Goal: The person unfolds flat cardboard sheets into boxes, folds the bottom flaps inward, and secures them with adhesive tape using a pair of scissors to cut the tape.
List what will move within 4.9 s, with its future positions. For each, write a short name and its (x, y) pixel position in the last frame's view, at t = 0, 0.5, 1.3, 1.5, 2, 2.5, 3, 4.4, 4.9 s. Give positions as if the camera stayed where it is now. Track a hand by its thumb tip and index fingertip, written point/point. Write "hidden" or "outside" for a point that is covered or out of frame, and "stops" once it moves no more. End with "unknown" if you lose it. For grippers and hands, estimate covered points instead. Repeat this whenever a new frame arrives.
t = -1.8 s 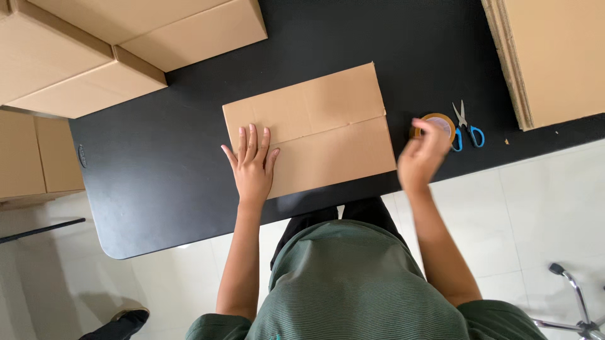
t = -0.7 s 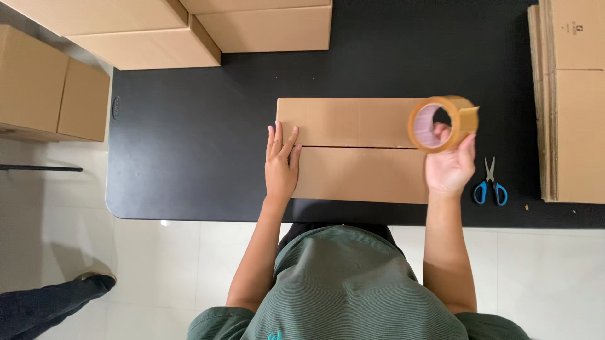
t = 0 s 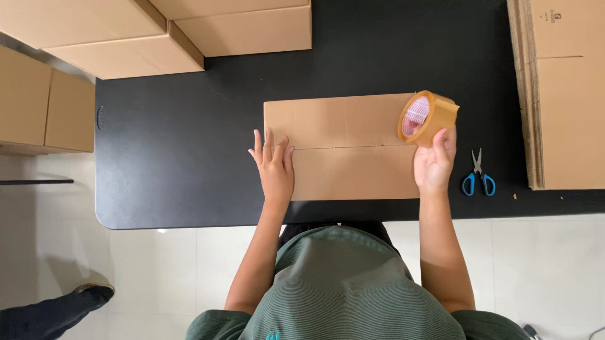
roll of brown packing tape: (428, 119) (334, 147) (307, 147) (300, 145) (306, 147) (304, 153) stops
left hand: (293, 148)/(288, 138) (289, 146)/(286, 144) (293, 143)/(292, 147) (275, 144)/(278, 149) (240, 146)/(243, 147) (247, 151)/(248, 158) (250, 151)/(251, 157) (255, 160)/(271, 145) (292, 191)/(275, 123)
right hand: (446, 123)/(443, 107) (329, 131)/(338, 148) (295, 131)/(315, 148) (296, 157)/(307, 139) (314, 154)/(321, 130) (296, 163)/(296, 139) (294, 162)/(290, 141) (297, 166)/(297, 140) (302, 163)/(291, 135)

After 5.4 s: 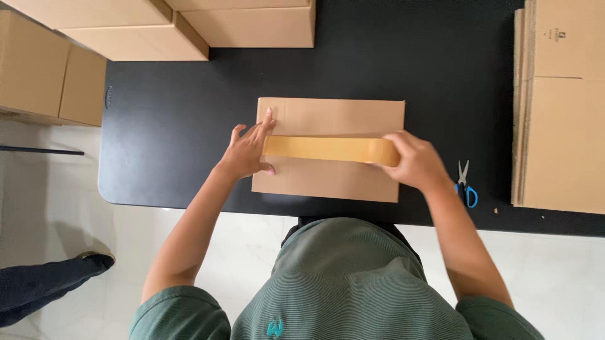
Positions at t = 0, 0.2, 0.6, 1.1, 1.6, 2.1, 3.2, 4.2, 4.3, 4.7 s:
roll of brown packing tape: (382, 152) (419, 153) (423, 154) (420, 157) (421, 155) (414, 156) (417, 156) (414, 162) (414, 162) (408, 161)
left hand: (275, 180)/(270, 112) (276, 179)/(272, 111) (280, 176)/(276, 112) (281, 175)/(277, 113) (282, 175)/(277, 113) (286, 169)/(263, 133) (287, 133)/(254, 129) (317, 128)/(294, 112) (354, 123)/(346, 100) (424, 166)/(411, 148)
right hand: (376, 160)/(382, 141) (417, 160)/(422, 143) (421, 163)/(428, 146) (419, 166)/(424, 150) (421, 164)/(425, 148) (415, 159)/(417, 147) (428, 155)/(428, 141) (428, 174)/(450, 158) (443, 182)/(462, 169) (449, 200)/(471, 197)

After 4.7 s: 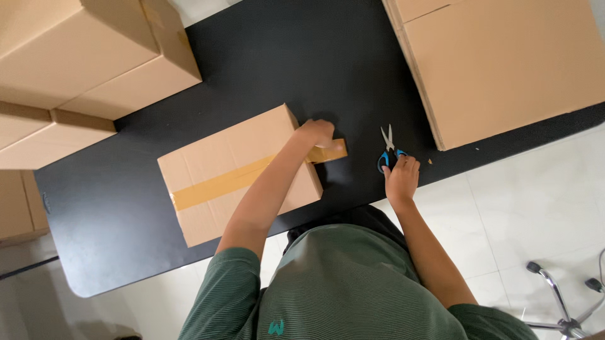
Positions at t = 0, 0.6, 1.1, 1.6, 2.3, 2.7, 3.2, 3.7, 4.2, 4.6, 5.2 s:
roll of brown packing tape: (329, 150) (359, 135) (360, 134) (360, 133) (360, 129) (368, 125) (365, 132) stops
blue-handled scissors: (390, 151) (352, 185) (337, 167) (338, 168) (360, 173) (383, 165) stops
left hand: (343, 149)/(330, 135) (355, 128)/(355, 128) (353, 128)/(354, 127) (354, 128)/(355, 127) (368, 131)/(363, 126) (378, 136)/(371, 140) (372, 178)/(373, 154) (268, 177)/(243, 162) (215, 173)/(183, 173) (205, 179)/(167, 187) (198, 186)/(193, 192)
right hand: (385, 169)/(402, 158) (355, 191)/(347, 198) (336, 173)/(334, 178) (336, 179)/(338, 180) (358, 184)/(369, 182) (385, 180)/(398, 169) (338, 144)/(338, 141) (325, 144)/(323, 146) (321, 141)/(323, 145) (310, 149)/(309, 154) (303, 153)/(320, 130)

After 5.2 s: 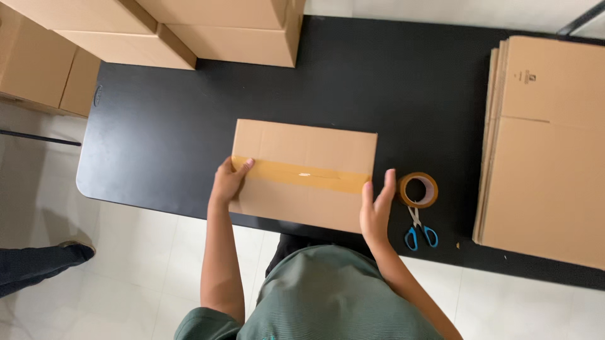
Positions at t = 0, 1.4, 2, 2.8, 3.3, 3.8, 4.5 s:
brown cardboard box: (302, 175) (216, 115) outside outside outside outside outside
left hand: (258, 160)/(247, 162) (132, 166)/(126, 139) outside outside outside outside (205, 63)/(214, 65)
right hand: (369, 183)/(392, 171) (297, 181)/(325, 155) outside outside outside outside (299, 87)/(304, 75)

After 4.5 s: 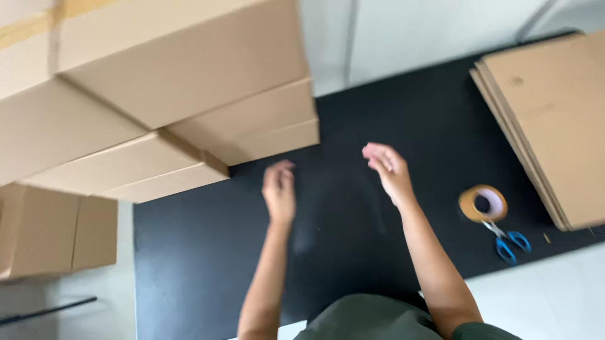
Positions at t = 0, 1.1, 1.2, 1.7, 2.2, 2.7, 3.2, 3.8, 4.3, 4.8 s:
brown cardboard box with printed logo: (560, 127) (560, 127) (546, 130) (544, 129) (576, 135) (534, 127) (374, 207) (365, 227) (358, 215) (352, 217)
left hand: (285, 168)/(291, 167) (583, 230)/(593, 213) (572, 229)/(583, 209) (557, 211)/(567, 200) outside (518, 237)/(520, 218) (352, 317)/(297, 296) (230, 318)/(205, 300) (296, 300)/(284, 268) outside/(267, 297)
right hand: (370, 157)/(368, 145) (582, 224)/(579, 222) (576, 223)/(572, 223) (582, 213)/(573, 212) outside outside outside (496, 218)/(484, 193) (521, 233)/(444, 182) (564, 253)/(488, 241)

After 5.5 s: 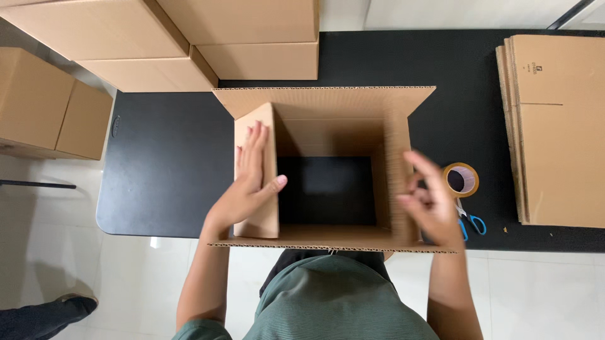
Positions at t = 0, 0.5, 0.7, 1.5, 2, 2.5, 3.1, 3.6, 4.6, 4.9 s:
roll of brown packing tape: (459, 179) (459, 179) (459, 179) (459, 179) (459, 179) (459, 179) (459, 179) (459, 181) (389, 149) (310, 162)
left hand: (286, 179)/(265, 126) (220, 197)/(274, 159) (216, 264)/(258, 187) (269, 189)/(264, 159) (278, 185)/(277, 159) (296, 186)/(285, 155) (298, 186)/(279, 157) (311, 185)/(277, 155) (306, 183)/(276, 153) (300, 184)/(255, 152)
right hand: (400, 193)/(413, 151) (386, 185)/(375, 170) (394, 179)/(379, 170) (375, 141)/(366, 126) (361, 189)/(356, 160) (357, 186)/(367, 157) (361, 188)/(367, 158) (447, 185)/(456, 176) (413, 175)/(409, 165) (326, 180)/(318, 168)

